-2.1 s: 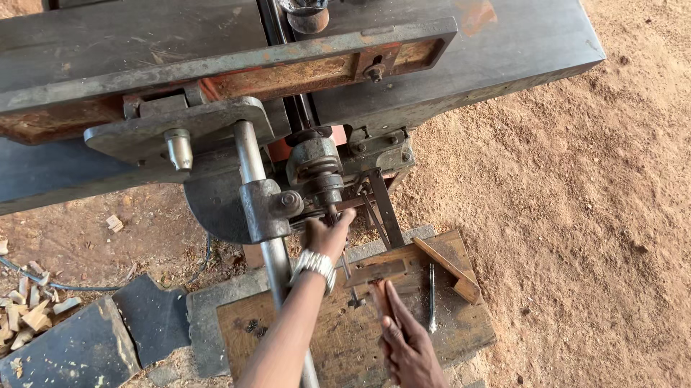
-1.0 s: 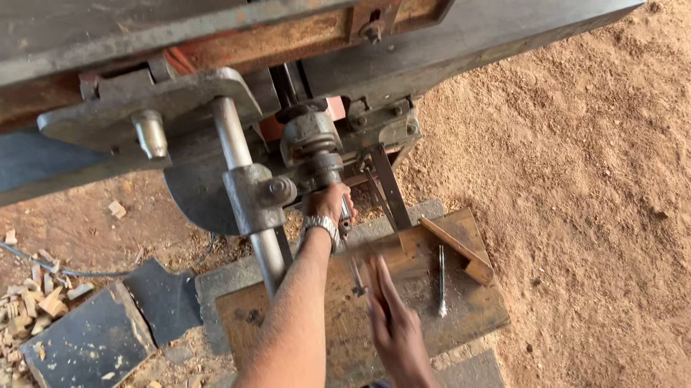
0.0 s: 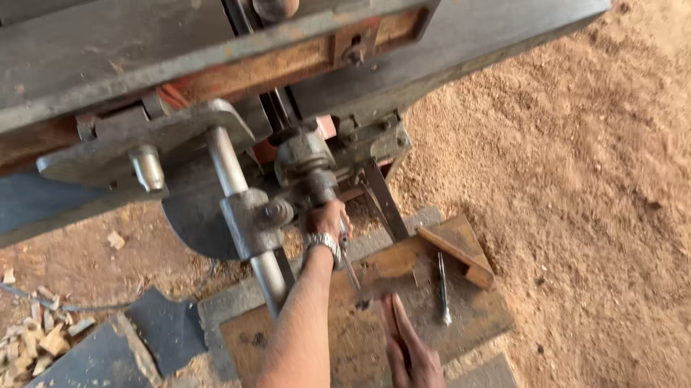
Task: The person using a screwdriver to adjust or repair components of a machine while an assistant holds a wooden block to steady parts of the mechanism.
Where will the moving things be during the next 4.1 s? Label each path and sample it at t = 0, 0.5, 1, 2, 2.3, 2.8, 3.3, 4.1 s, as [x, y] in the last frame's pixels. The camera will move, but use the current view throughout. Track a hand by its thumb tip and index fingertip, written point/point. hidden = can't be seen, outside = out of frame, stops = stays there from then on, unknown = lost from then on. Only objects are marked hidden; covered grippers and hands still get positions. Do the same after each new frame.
wooden-handled hammer: [389, 310] [374, 286] [396, 291] [377, 273] [374, 278] [386, 287] [389, 293] [381, 289]
right hand: [380, 311]/[389, 267] [381, 321]/[387, 283] [392, 309]/[403, 268] [377, 303]/[385, 269] [381, 315]/[385, 278] [385, 307]/[390, 272] [383, 307]/[393, 267] [383, 317]/[391, 276]

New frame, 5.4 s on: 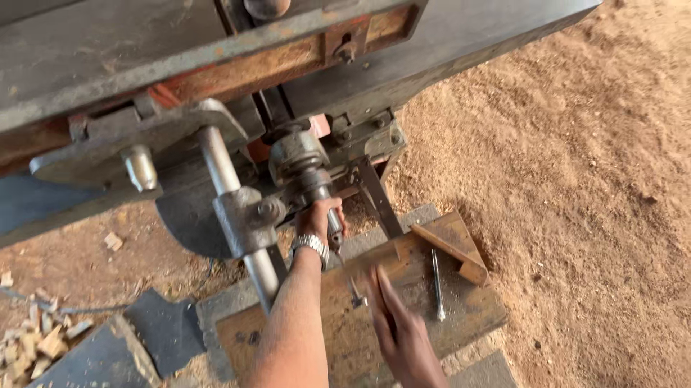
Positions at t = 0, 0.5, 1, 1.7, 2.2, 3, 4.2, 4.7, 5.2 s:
wooden-handled hammer: [377, 287] [387, 304] [372, 280] [376, 286] [372, 279] [372, 289] [380, 304] [374, 286] [375, 286]
right hand: [374, 304]/[383, 263] [377, 308]/[391, 268] [377, 314]/[386, 275] [377, 312]/[388, 272] [374, 306]/[385, 267] [374, 314]/[382, 267] [372, 307]/[387, 265] [380, 318]/[393, 289] [381, 312]/[390, 282]

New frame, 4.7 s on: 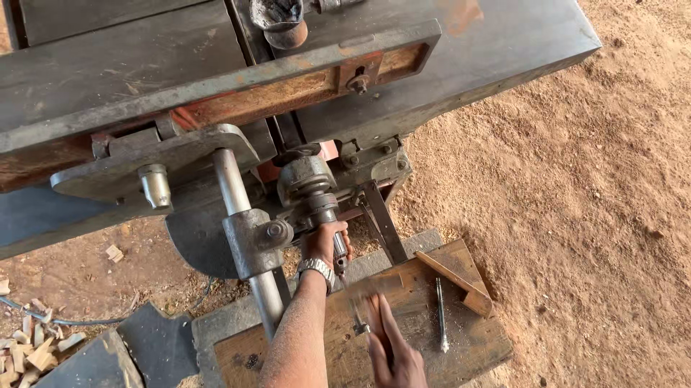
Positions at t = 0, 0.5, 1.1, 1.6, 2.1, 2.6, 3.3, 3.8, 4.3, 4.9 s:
wooden-handled hammer: [375, 313] [375, 313] [407, 319] [406, 314] [408, 321] [408, 321] [408, 324] [402, 312] [401, 318] [423, 320]
left hand: [345, 224]/[343, 230] [344, 224]/[343, 232] [340, 219]/[339, 225] [340, 217]/[339, 224] [340, 216]/[338, 222] [339, 216]/[338, 222] [338, 215]/[337, 221] [337, 214]/[333, 219] [331, 213]/[328, 222] [326, 216]/[324, 218]
right hand: [381, 346]/[393, 316] [381, 341]/[391, 309] [387, 348]/[415, 300] [404, 325]/[408, 313] [342, 294]/[353, 294] [339, 293]/[352, 292] [402, 356]/[420, 337] [398, 324]/[394, 338] [397, 331]/[398, 342] [430, 354]/[427, 314]

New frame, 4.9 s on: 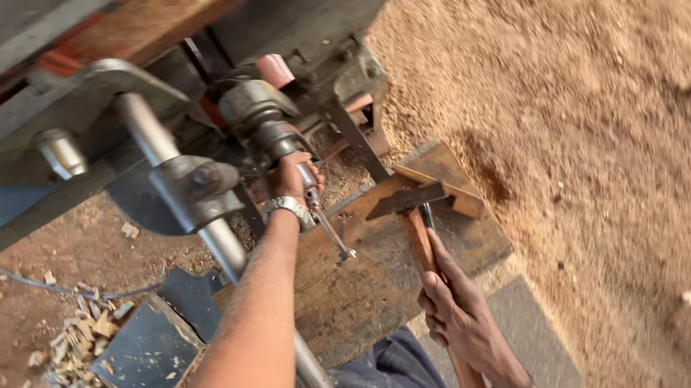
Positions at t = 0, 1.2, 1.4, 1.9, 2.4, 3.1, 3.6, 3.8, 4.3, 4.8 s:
wooden-handled hammer: [422, 246] [376, 254] [369, 244] [371, 241] [381, 261] [380, 266] [372, 251] [372, 250] [382, 263] [358, 236]
right hand: [430, 280]/[429, 239] [383, 283]/[385, 245] [375, 272]/[378, 238] [382, 279]/[382, 240] [379, 274]/[378, 240] [383, 285]/[383, 250] [381, 279]/[380, 243] [381, 278]/[378, 242] [379, 277]/[380, 240] [370, 273]/[371, 235]

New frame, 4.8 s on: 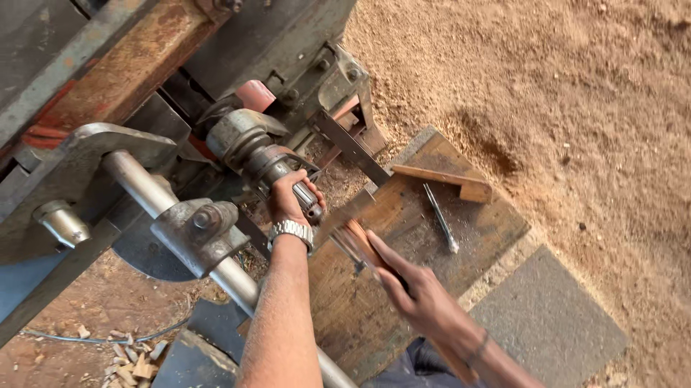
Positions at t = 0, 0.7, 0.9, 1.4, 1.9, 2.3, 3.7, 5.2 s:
wooden-handled hammer: [369, 248] [377, 254] [380, 259] [391, 274] [365, 249] [363, 250] [385, 259] [386, 261]

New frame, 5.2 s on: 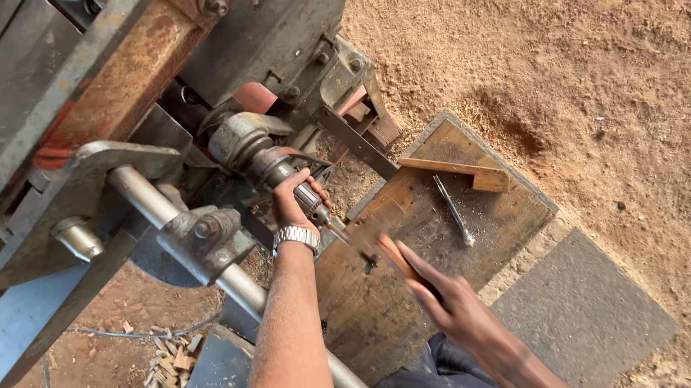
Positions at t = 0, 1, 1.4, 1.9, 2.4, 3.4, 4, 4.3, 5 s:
wooden-handled hammer: [399, 261] [398, 260] [400, 262] [428, 260] [489, 265] [421, 254] [407, 248] [421, 266] [406, 274]
left hand: [303, 170]/[304, 177] [306, 168]/[305, 178] [312, 164]/[314, 172] [319, 161]/[322, 168] [328, 165]/[332, 171] [327, 168]/[332, 174] [328, 168]/[333, 171] [324, 166]/[328, 172] [322, 163]/[325, 169]
right hand: [405, 282]/[395, 243] [400, 280]/[398, 235] [403, 284]/[401, 236] [426, 293]/[430, 246] [521, 247]/[470, 292] [428, 287]/[429, 248] [416, 273]/[410, 236] [416, 272]/[413, 230] [400, 282]/[393, 233]

